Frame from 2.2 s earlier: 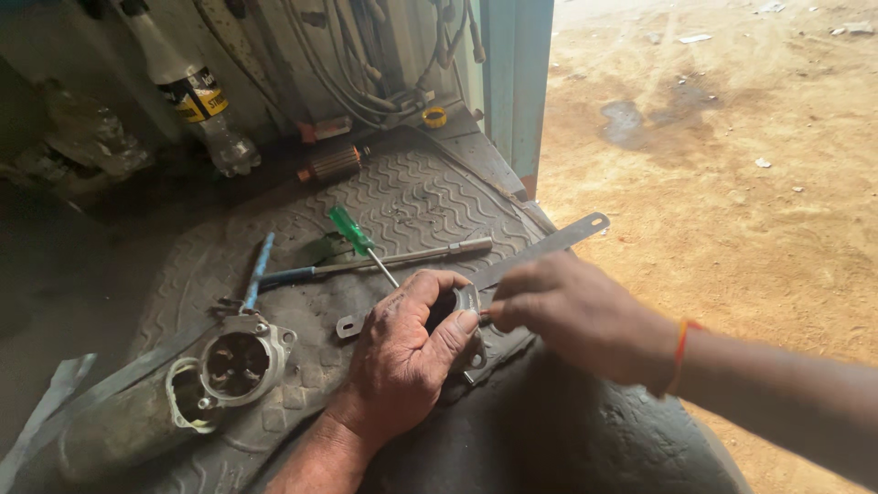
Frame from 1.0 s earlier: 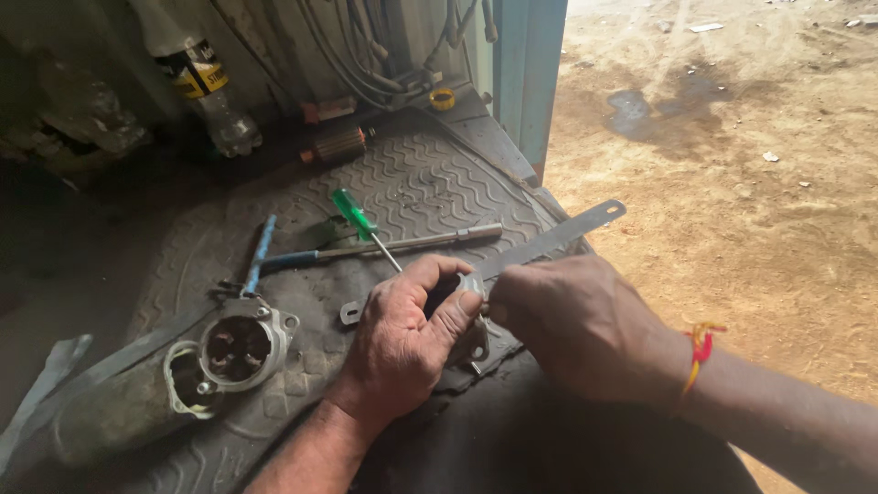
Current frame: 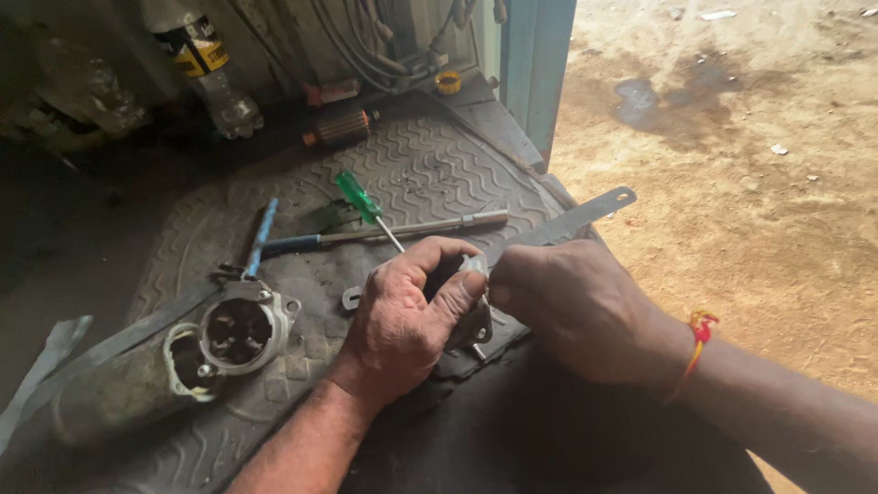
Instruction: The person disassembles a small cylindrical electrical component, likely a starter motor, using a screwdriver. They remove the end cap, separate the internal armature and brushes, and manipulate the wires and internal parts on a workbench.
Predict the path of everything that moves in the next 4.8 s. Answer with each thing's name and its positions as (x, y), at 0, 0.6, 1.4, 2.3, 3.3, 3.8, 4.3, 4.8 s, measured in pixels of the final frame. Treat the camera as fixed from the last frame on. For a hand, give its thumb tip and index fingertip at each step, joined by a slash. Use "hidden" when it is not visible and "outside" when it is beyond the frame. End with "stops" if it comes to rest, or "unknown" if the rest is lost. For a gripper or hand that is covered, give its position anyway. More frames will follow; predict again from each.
metal motor end cap with red wire: (465, 295) (464, 295) (456, 280) (465, 287) (432, 276) (431, 288) (449, 281) (444, 277)
left hand: (480, 273)/(478, 262) (478, 273)/(479, 267) (512, 302)/(461, 224) (514, 346)/(437, 184) (435, 276)/(459, 267) (422, 243)/(428, 271) (450, 266)/(456, 264) (440, 255)/(448, 251)
right hand: (498, 296)/(511, 295) (490, 289)/(505, 289) (492, 259)/(507, 268) (470, 301)/(482, 265) (509, 259)/(497, 246) (492, 249)/(505, 187) (481, 277)/(482, 257) (473, 275)/(474, 250)

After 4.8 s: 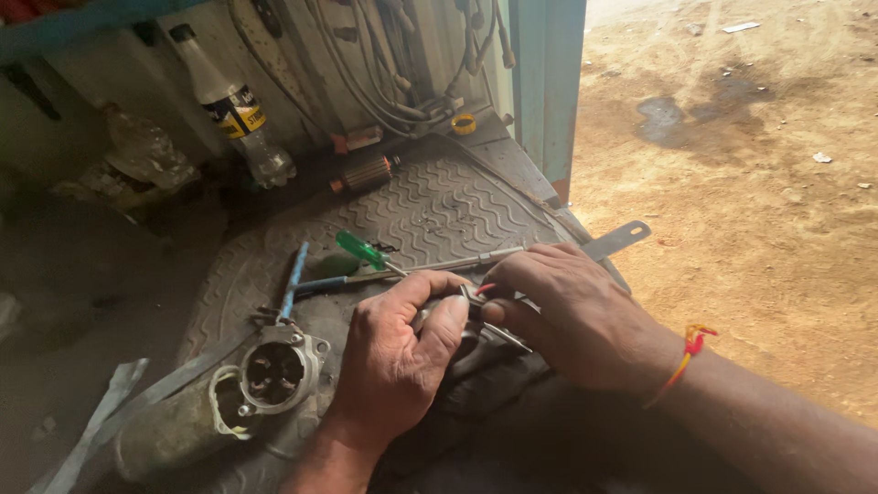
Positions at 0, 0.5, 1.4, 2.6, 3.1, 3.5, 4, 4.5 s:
metal motor end cap with red wire: (464, 318) (440, 334) (437, 335) (418, 336) (428, 341) (435, 346) (428, 339) (432, 348)
green-handled screwdriver: (403, 273) (403, 273) (403, 273) (545, 188) (695, 272) (684, 213) (659, 359) (667, 311)
left hand: (458, 299)/(467, 293) (432, 292)/(445, 296) (458, 376)/(462, 293) (460, 360)/(435, 305) (455, 370)/(433, 313) (461, 374)/(436, 314) (455, 363)/(430, 306) (454, 372)/(442, 295)
right hand: (492, 315)/(493, 291) (529, 258)/(533, 217) (498, 290)/(491, 277) (594, 175)/(566, 186) (545, 306)/(495, 295) (538, 302)/(507, 298) (528, 344)/(474, 321) (507, 338)/(463, 320)

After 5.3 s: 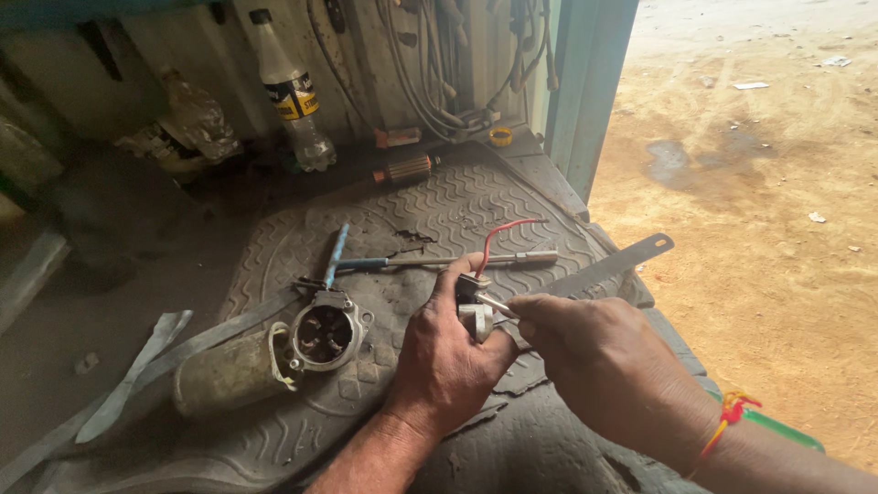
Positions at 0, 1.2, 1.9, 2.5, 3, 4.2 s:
metal motor end cap with red wire: (475, 313) (475, 306) (474, 332) (504, 365) (515, 366) (561, 372)
green-handled screwdriver: (665, 384) (502, 300) (621, 323) (610, 311) stops
left hand: (502, 326)/(480, 254) (499, 316)/(435, 244) (475, 341)/(455, 220) (522, 370)/(492, 242) (498, 365)/(516, 321) (555, 337)/(570, 284)
right hand: (532, 338)/(508, 309) (518, 326)/(504, 318) (524, 348)/(531, 336) (523, 367)/(513, 329) (551, 382)/(555, 357) (606, 398)/(579, 322)

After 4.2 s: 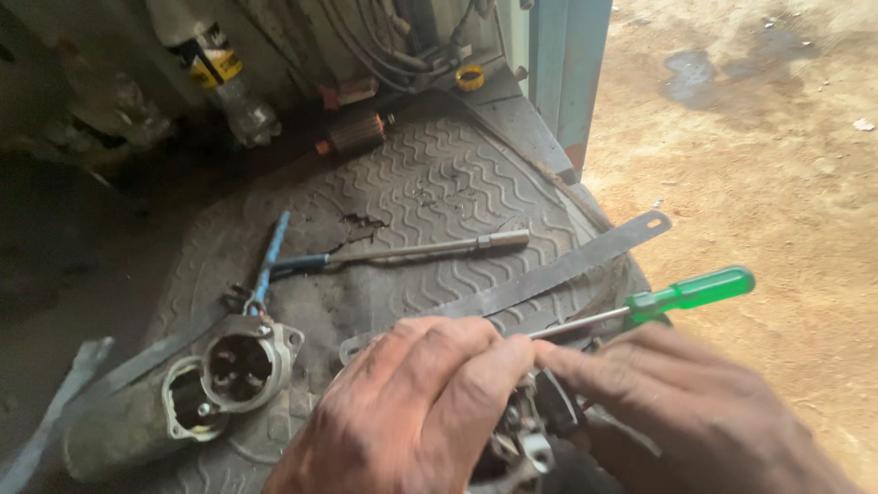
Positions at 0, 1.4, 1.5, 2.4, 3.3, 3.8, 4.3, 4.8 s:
metal motor end cap with red wire: (519, 439) (648, 481) (647, 482) (582, 450) (505, 473) (476, 421) (466, 437) (453, 443)
left hand: (498, 408)/(512, 333) (636, 465)/(673, 392) (644, 446)/(680, 383) (560, 414)/(594, 340) (502, 415)/(526, 356) (461, 430)/(476, 368) (435, 411)/(446, 349) (431, 426)/(437, 392)
right hand: (591, 442)/(549, 349) outside/(600, 372) outside/(602, 373) (619, 422)/(541, 394) (556, 473)/(528, 433) (546, 472)/(519, 434) (509, 441)/(491, 415) (530, 440)/(499, 410)

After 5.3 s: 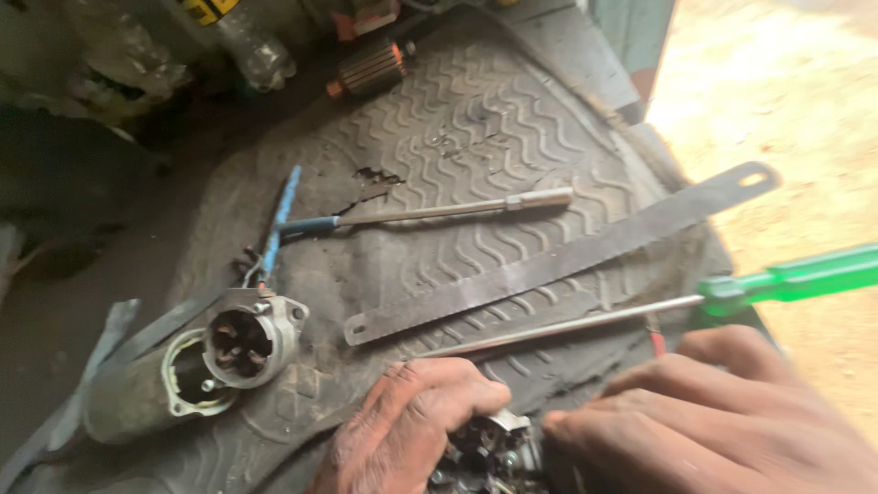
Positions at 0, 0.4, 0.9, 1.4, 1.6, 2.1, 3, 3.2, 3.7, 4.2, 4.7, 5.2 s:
metal motor end cap with red wire: (487, 456) (499, 462) (501, 483) (501, 479) (505, 477) (498, 482) (504, 487) outside outside outside (431, 455) (438, 444)
left hand: (497, 468)/(486, 392) outside/(507, 391) outside/(524, 413) outside/(518, 412) outside/(501, 404) outside/(498, 415) outside/(490, 406) outside/(474, 414) outside outside (460, 489)/(441, 393) (455, 463)/(418, 394)
right hand: (615, 476)/(563, 409) (607, 468)/(568, 402) outside/(548, 417) (589, 470)/(538, 400) (587, 457)/(583, 411) (548, 474)/(581, 431) (557, 465)/(562, 426) (562, 478)/(559, 433) outside/(606, 468) outside/(499, 471) outside/(451, 426) outside/(519, 399)

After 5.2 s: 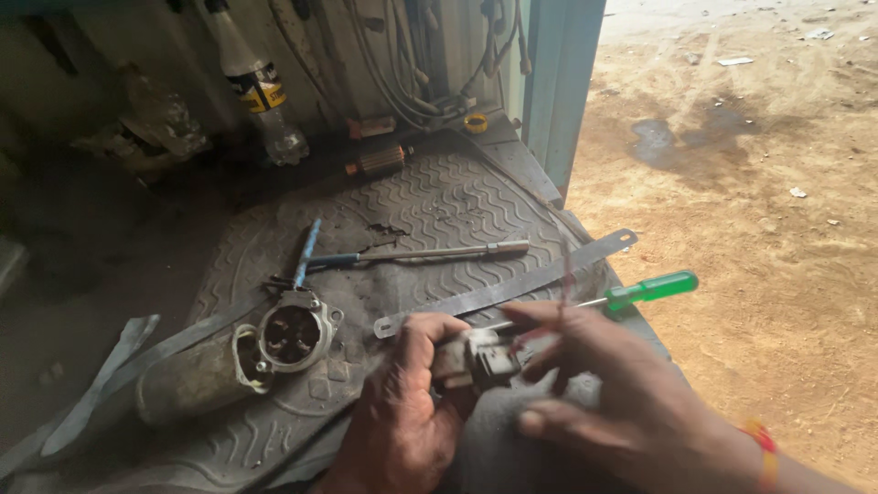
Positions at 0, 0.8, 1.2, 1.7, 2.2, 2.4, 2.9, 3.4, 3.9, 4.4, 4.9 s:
metal motor end cap with red wire: (471, 361) (484, 382) (487, 378) (497, 373) (480, 347) (480, 353) (483, 361) (487, 358) (485, 345) (493, 309) (489, 329)
left hand: (479, 376)/(460, 327) (513, 418)/(492, 343) (514, 413)/(492, 349) (514, 401)/(496, 343) (495, 361)/(488, 321) (502, 385)/(480, 322) (505, 401)/(487, 328) (488, 379)/(488, 342) (487, 352)/(494, 329) (492, 301)/(491, 293) (469, 298)/(487, 284)
right hand: (535, 415)/(522, 326) (525, 400)/(498, 346) (524, 404)/(522, 360) (526, 401)/(508, 346) (509, 386)/(497, 324) (512, 390)/(494, 331) (517, 382)/(502, 333) (520, 390)/(499, 332) (507, 382)/(497, 325) (506, 315)/(498, 296) (538, 280)/(510, 293)

